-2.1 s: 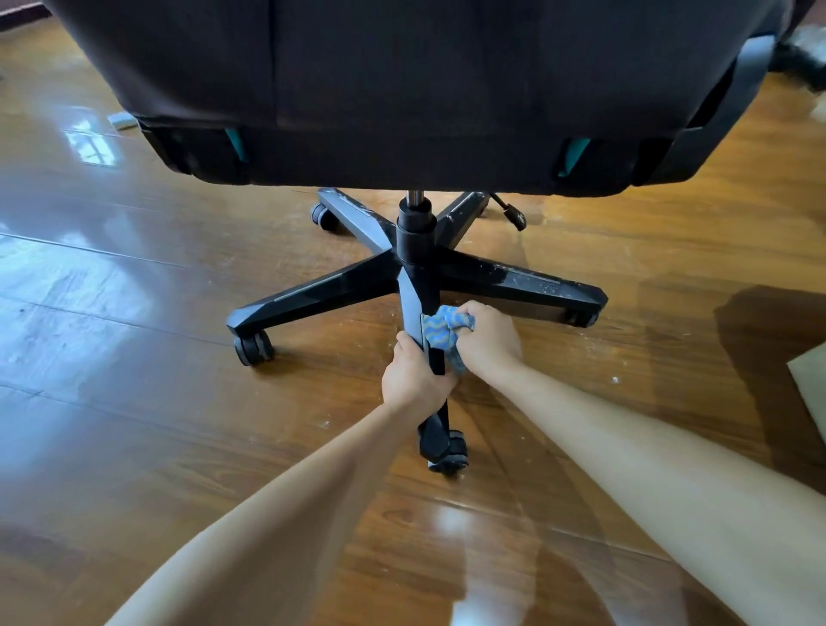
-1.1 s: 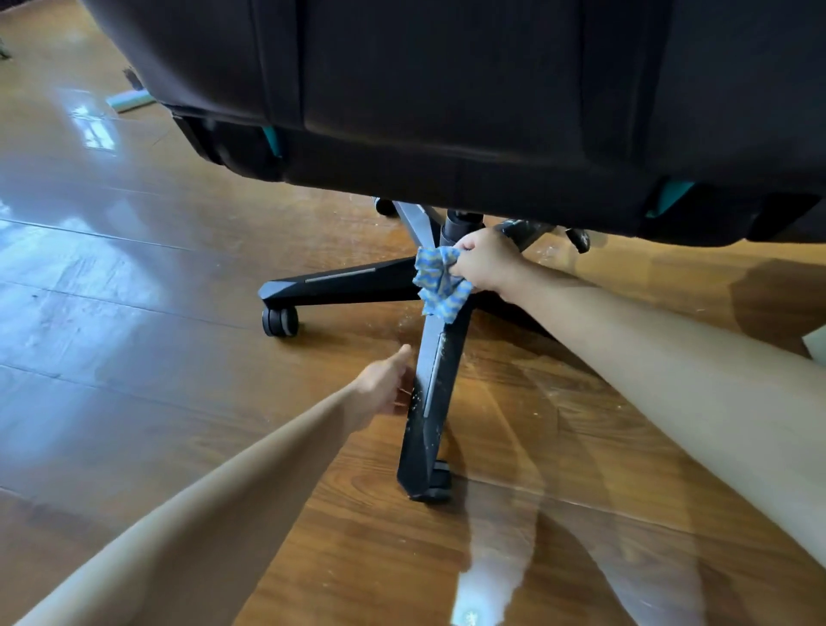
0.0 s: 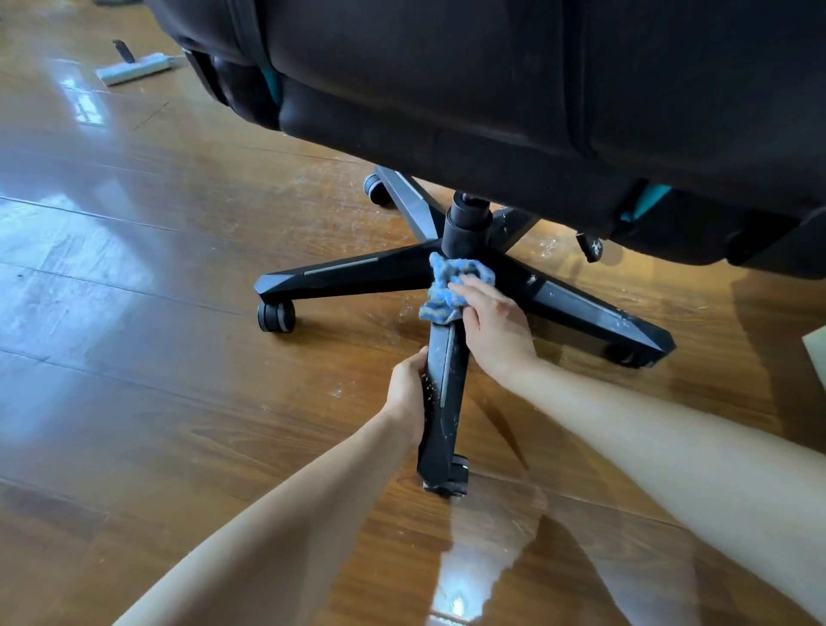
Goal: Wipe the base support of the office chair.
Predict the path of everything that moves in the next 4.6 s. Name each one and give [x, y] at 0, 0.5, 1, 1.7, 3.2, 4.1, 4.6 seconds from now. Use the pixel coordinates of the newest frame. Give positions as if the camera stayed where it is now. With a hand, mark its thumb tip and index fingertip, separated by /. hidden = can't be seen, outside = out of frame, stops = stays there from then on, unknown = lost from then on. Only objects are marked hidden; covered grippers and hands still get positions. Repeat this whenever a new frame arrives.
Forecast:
black office chair: [467, 152] [472, 132] [489, 116] [485, 115] [486, 118] [481, 110] [481, 110]
blue striped cleaning cloth: [450, 287] [454, 263] [470, 257] [464, 253] [449, 332] [453, 307] [423, 385]
left hand: [431, 352]/[459, 369] [431, 334]/[456, 348] [424, 306]/[448, 332] [412, 334]/[443, 350] [398, 336]/[429, 349] [389, 340]/[418, 353] [393, 334]/[420, 350]
right hand: [474, 306]/[455, 282] [470, 275]/[461, 255] [487, 276]/[483, 252] [485, 268]/[472, 237] [466, 365]/[458, 329] [476, 327]/[466, 307] [446, 396]/[433, 386]

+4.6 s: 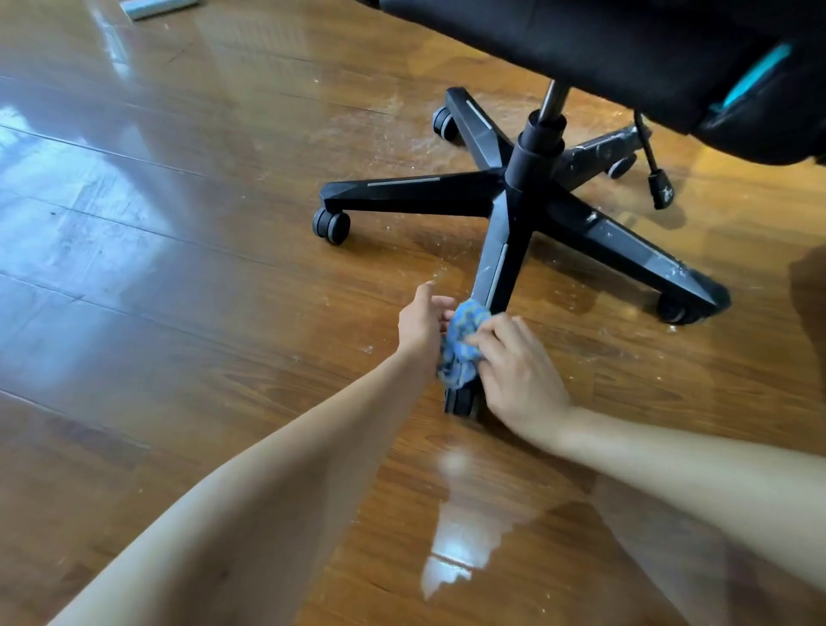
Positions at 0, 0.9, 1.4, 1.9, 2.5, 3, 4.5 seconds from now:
blue striped cleaning cloth: [462, 343] [483, 273] [476, 245] [455, 259] [466, 241] [468, 249] [517, 218]
left hand: [432, 290]/[458, 309] [422, 298]/[442, 305] [421, 299]/[433, 308] [428, 284]/[427, 297] [426, 278]/[450, 291] [430, 274]/[459, 289] [452, 289]/[475, 289]
right hand: [485, 356]/[473, 345] [484, 311]/[476, 313] [465, 261]/[476, 264] [468, 243]/[484, 255] [490, 232]/[482, 230] [488, 235]/[476, 238] [538, 254]/[535, 228]

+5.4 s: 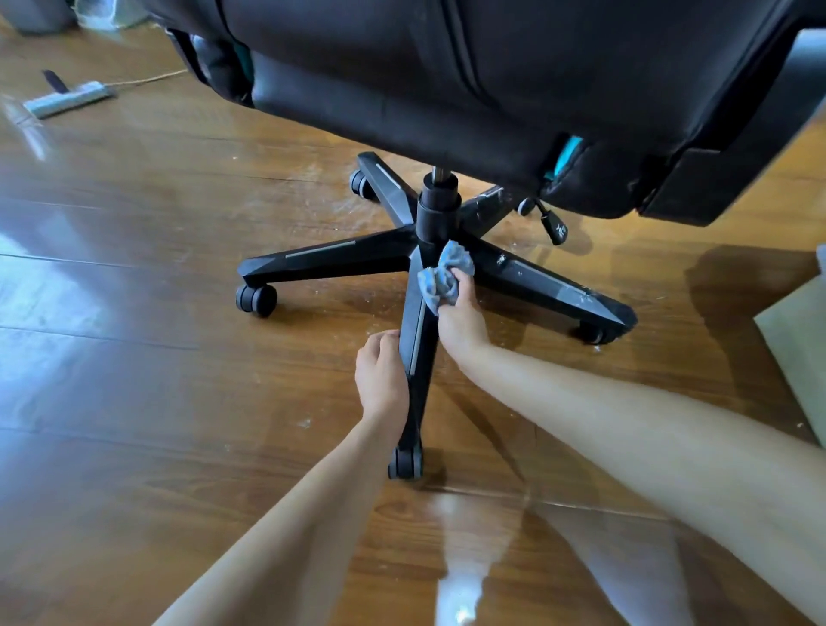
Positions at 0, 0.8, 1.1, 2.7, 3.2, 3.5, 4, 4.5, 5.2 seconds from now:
black office chair: [441, 127] [433, 124] [434, 123] [440, 119] [439, 125] [412, 132] [389, 108] [385, 112] [378, 118]
blue striped cleaning cloth: [444, 275] [418, 283] [417, 285] [477, 334] [496, 332] [507, 331] [473, 282] [375, 263] [376, 267]
left hand: [387, 337]/[402, 331] [381, 337]/[404, 334] [378, 335]/[402, 339] [436, 367]/[396, 307] [410, 362]/[380, 299] [273, 328]/[276, 304] [371, 331]/[393, 357] [373, 331]/[393, 354] [352, 334]/[388, 346]
right hand: [447, 306]/[452, 270] [412, 317]/[413, 286] [408, 317]/[419, 281] [477, 320]/[488, 323] unknown

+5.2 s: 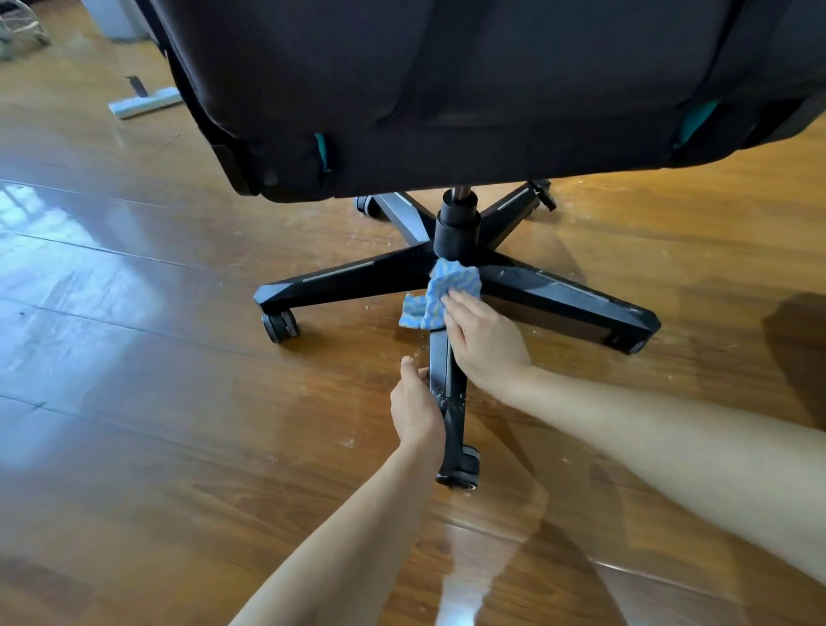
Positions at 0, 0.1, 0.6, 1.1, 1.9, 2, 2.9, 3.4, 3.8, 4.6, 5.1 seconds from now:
blue striped cleaning cloth: [438, 293] [438, 305] [441, 309] [434, 276] [447, 338] [447, 298] [471, 311] [453, 306] [456, 413] [440, 332] [418, 344]
left hand: [408, 359]/[441, 374] [407, 356]/[442, 374] [402, 350]/[438, 371] [401, 349]/[436, 370] [407, 347]/[441, 366] [404, 348]/[439, 369] [407, 357]/[442, 373] [406, 369]/[447, 382] [393, 375]/[401, 372] [393, 378]/[402, 366] [376, 374]/[393, 367]
right hand: [453, 314]/[448, 295] [458, 331]/[450, 308] [458, 344]/[445, 314] [451, 297]/[438, 271] [474, 351]/[463, 322] [470, 314]/[466, 290] [480, 335]/[466, 303] [471, 334]/[448, 317] [476, 446]/[453, 430] [458, 370]/[431, 365] [423, 362]/[417, 358]

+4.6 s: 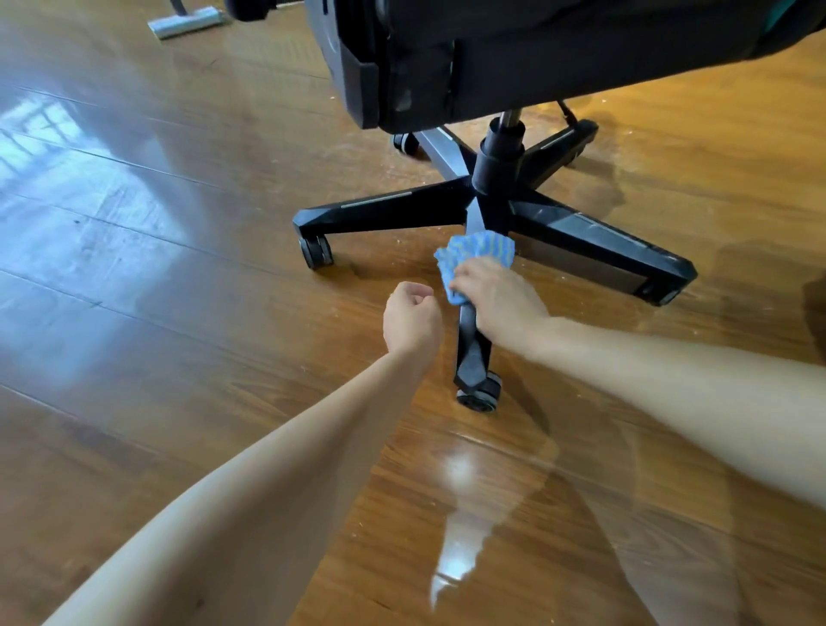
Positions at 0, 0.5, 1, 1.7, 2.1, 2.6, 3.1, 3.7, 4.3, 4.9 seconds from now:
black office chair: [514, 72] [514, 72] [514, 72] [514, 72] [514, 72] [514, 72] [526, 74] [530, 72] [522, 70] [484, 76]
blue striped cleaning cloth: [472, 259] [450, 270] [453, 257] [461, 230] [463, 241] [494, 357] [521, 342] [521, 288] [508, 262] [480, 218]
left hand: [423, 301]/[432, 291] [408, 295]/[424, 290] [402, 298]/[420, 295] [411, 300]/[423, 291] [411, 306]/[421, 300] [437, 298]/[446, 295] [481, 280]/[472, 274] [502, 327]/[481, 296] [487, 330]/[461, 294] [411, 338]/[402, 297]
right hand: [487, 298]/[460, 292] [454, 287]/[447, 284] [467, 256]/[462, 254] [454, 263]/[455, 264] [464, 255]/[460, 258] [507, 358]/[488, 360] [525, 373]/[517, 347] [530, 307]/[519, 284] [520, 271]/[509, 249] [490, 200]/[487, 191]

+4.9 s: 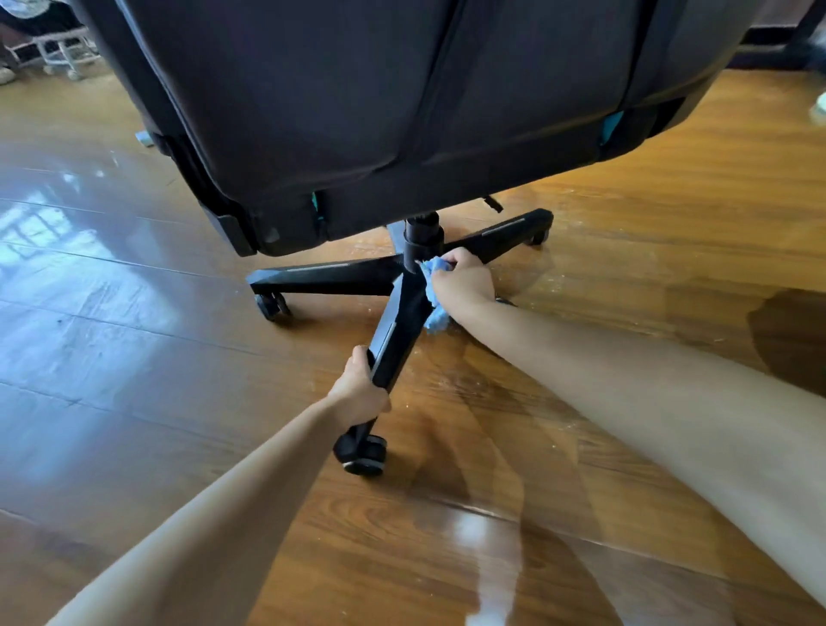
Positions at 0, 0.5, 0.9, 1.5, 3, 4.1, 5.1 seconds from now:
black office chair: [423, 170] [392, 170] stops
blue striped cleaning cloth: [436, 288] [443, 261] [420, 281] [411, 278] [433, 324] [436, 324] [474, 374]
left hand: [384, 406]/[372, 367] [312, 398]/[311, 346] [368, 349]/[368, 289] [396, 336]/[384, 279] [407, 335]/[396, 287] [425, 367]/[424, 320] [434, 379]/[429, 329]
right hand: [443, 271]/[439, 263] [462, 261]/[448, 250] [429, 294]/[414, 282] [426, 304]/[402, 286] [451, 343]/[438, 329] [447, 334]/[436, 326] [498, 400]/[479, 381]

